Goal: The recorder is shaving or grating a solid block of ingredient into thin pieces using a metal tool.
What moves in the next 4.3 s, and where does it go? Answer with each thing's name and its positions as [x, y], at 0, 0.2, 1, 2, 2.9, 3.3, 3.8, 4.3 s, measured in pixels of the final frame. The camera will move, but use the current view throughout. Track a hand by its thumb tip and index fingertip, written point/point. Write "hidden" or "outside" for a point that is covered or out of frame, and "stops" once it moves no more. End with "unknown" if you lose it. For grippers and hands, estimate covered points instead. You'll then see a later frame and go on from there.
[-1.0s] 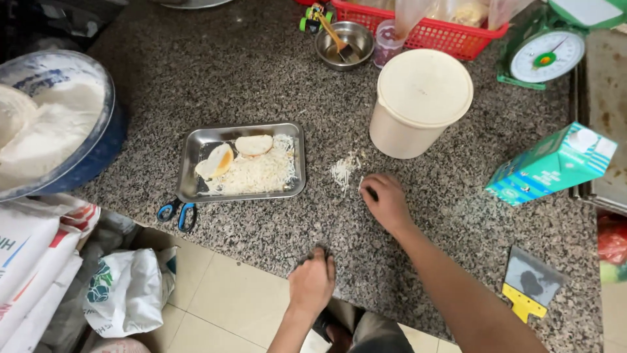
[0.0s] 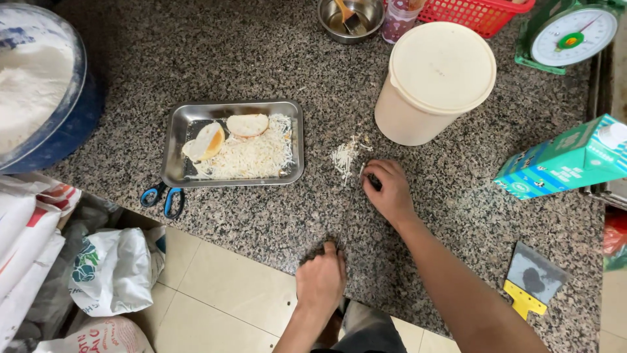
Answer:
long metal knife: [342, 214] [345, 205] [336, 230] [347, 205] [342, 217] [344, 213] [347, 212] [340, 227]
left hand: [340, 251]/[331, 256] [343, 242]/[334, 246] [333, 277]/[326, 277] [340, 247]/[333, 250] [334, 255]/[325, 258] [338, 250]/[329, 256] [342, 251]/[333, 256] [335, 271]/[326, 271]

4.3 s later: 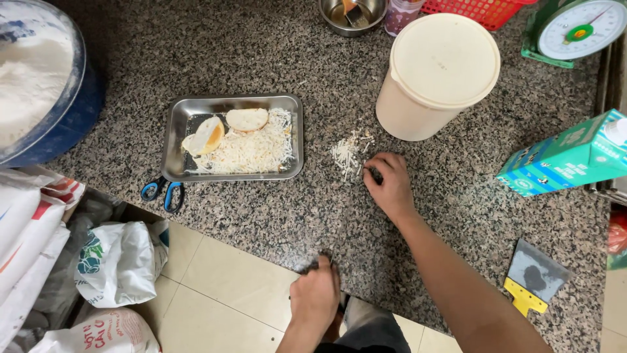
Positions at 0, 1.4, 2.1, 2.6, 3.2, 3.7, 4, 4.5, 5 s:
left hand: [333, 269]/[324, 269] [338, 250]/[330, 259] [344, 254]/[334, 261] [336, 254]/[331, 259] [340, 251]/[330, 257] [344, 255]/[333, 257] [332, 257]/[323, 263] [318, 259]/[305, 256] [313, 260]/[297, 260]
right hand: [367, 173]/[369, 166] [368, 173]/[370, 167] [368, 173]/[370, 167] [367, 172]/[370, 167] [368, 173]/[372, 167] [368, 171]/[371, 167] [368, 169]/[371, 167] [379, 162]/[375, 156] [374, 155]/[373, 156]

